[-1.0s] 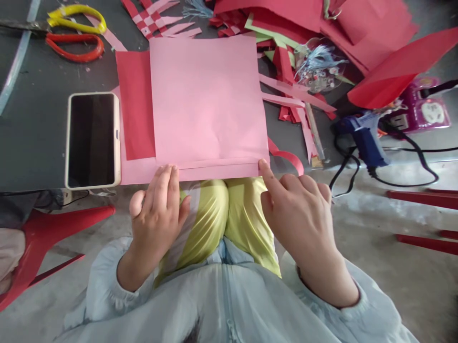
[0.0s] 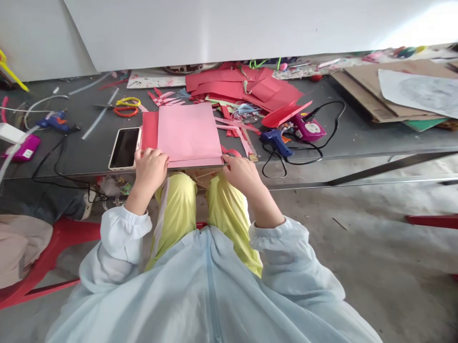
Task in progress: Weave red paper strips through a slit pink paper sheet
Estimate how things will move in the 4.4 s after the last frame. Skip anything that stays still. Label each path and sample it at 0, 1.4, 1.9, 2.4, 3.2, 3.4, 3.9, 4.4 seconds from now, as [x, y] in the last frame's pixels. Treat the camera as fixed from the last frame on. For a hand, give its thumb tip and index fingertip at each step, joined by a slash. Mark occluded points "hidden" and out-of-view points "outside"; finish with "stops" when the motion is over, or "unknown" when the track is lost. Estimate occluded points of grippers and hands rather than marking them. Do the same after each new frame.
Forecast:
pink paper sheet: [188, 132] [229, 219] [207, 206] [206, 181] [202, 153] stops
left hand: [167, 160]/[172, 163] [219, 181]/[213, 125] [203, 155]/[197, 152] [209, 143]/[210, 144] [199, 141]/[202, 139] [200, 140]/[202, 138] [202, 140]/[203, 139] [201, 138]/[202, 134]
right hand: [229, 166]/[222, 162] [310, 163]/[262, 151] [226, 163]/[223, 167] [213, 143]/[214, 142] [200, 137]/[204, 136] [201, 138]/[205, 136] [201, 136]/[205, 137] [200, 133]/[204, 135]

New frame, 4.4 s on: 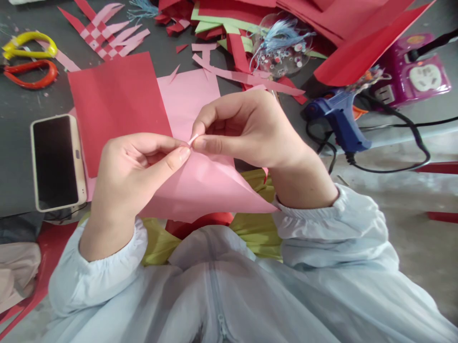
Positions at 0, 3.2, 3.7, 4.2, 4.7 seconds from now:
pink paper sheet: [197, 188] [203, 179] [203, 181] [203, 186] [207, 192]
left hand: [187, 152]/[189, 148] [197, 167]/[190, 163] [199, 165]/[190, 157] [202, 169]/[192, 164] [198, 165]/[190, 157]
right hand: [185, 149]/[193, 148] [194, 155]/[196, 158] [195, 153]/[196, 154] [194, 159]/[197, 160] [199, 156]/[199, 159]

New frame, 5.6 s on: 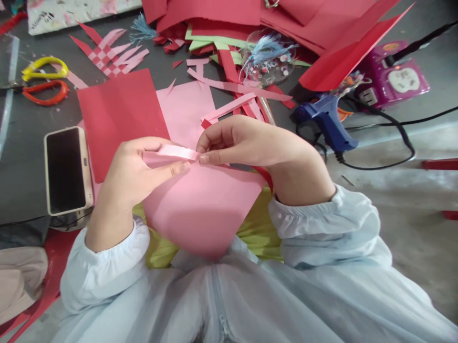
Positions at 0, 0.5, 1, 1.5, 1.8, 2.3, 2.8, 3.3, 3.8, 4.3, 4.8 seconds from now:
pink paper sheet: [203, 205] [207, 196] [208, 26] [170, 174] [152, 179] [131, 170] [126, 168] [131, 161] [138, 153] [135, 148] [122, 121]
torn pink paper strip: [180, 152] outside hidden [62, 99] [71, 113] [65, 104] [63, 94] [85, 88] [80, 85] [89, 71] [78, 71]
left hand: [190, 163]/[180, 149] [5, 113]/[35, 165] [84, 127]/[150, 111] [104, 137]/[128, 138] [105, 142]/[117, 143] [106, 142]/[114, 152] [102, 139]/[114, 147] [101, 133]/[116, 142] [115, 132]/[124, 139] [113, 131]/[121, 140] [114, 134]/[115, 137]
right hand: [199, 163]/[200, 163] [256, 42]/[237, 71] unknown

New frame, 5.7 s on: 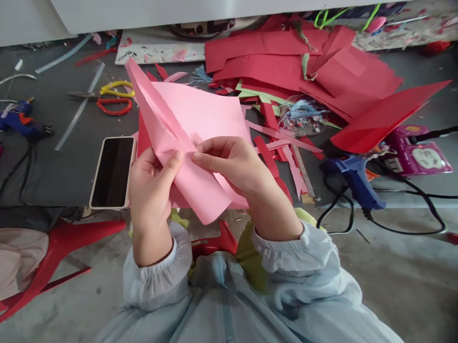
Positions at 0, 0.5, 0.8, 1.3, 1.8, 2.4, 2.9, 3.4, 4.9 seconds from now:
pink paper sheet: [193, 135] [192, 124] [195, 124] [190, 122] [182, 124] [190, 115] [180, 116] [181, 113] [185, 93]
torn pink paper strip: [168, 116] [169, 93] [172, 81] [166, 84] [174, 79] [167, 75] [184, 77] [164, 82] [166, 79]
right hand: [185, 163]/[197, 162] [190, 149]/[199, 158] [192, 145]/[196, 154] [191, 147]/[196, 154] [192, 147]/[196, 155] [191, 152]/[198, 158] [192, 145]/[198, 154] [193, 153]/[198, 158] [193, 153]/[198, 157]

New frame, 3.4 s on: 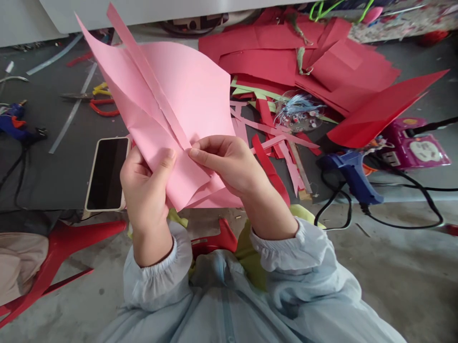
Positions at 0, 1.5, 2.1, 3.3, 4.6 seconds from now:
pink paper sheet: [172, 112] [175, 93] [148, 101] [155, 95] [164, 119]
torn pink paper strip: [152, 81] [155, 79] [163, 78] [189, 91] [263, 128]
left hand: [180, 148]/[168, 146] [185, 148]/[168, 146] [186, 149]/[168, 146] [177, 151]/[161, 153] [165, 151]/[137, 143]
right hand: [184, 153]/[192, 159] [185, 153]/[192, 157] [189, 145]/[193, 154] [191, 157]/[198, 160] [262, 124]/[269, 130]

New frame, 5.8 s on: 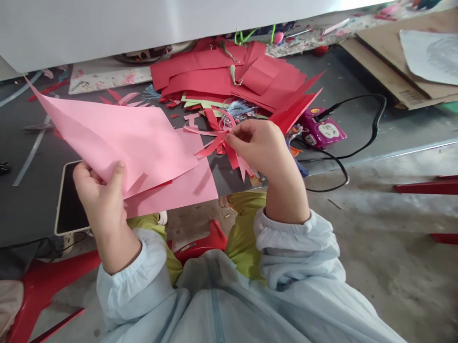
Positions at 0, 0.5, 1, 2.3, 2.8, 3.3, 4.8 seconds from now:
pink paper sheet: [125, 143] [120, 142] [102, 138] [93, 145] [156, 149] [157, 171] [153, 170]
curled red paper strip: [217, 143] [215, 143] [207, 146] hidden hidden hidden [214, 164]
left hand: [127, 166]/[99, 162] [119, 167]/[93, 163] [110, 165]/[84, 162] [48, 176]/[56, 166] [82, 169]/[76, 166] [125, 177]/[128, 166] [165, 174]/[169, 166]
right hand: [230, 139]/[231, 147] [213, 130]/[221, 146] [213, 131]/[222, 127] [162, 151]/[168, 166] [202, 146]/[205, 144] [201, 160]/[206, 166] [237, 125]/[240, 135]

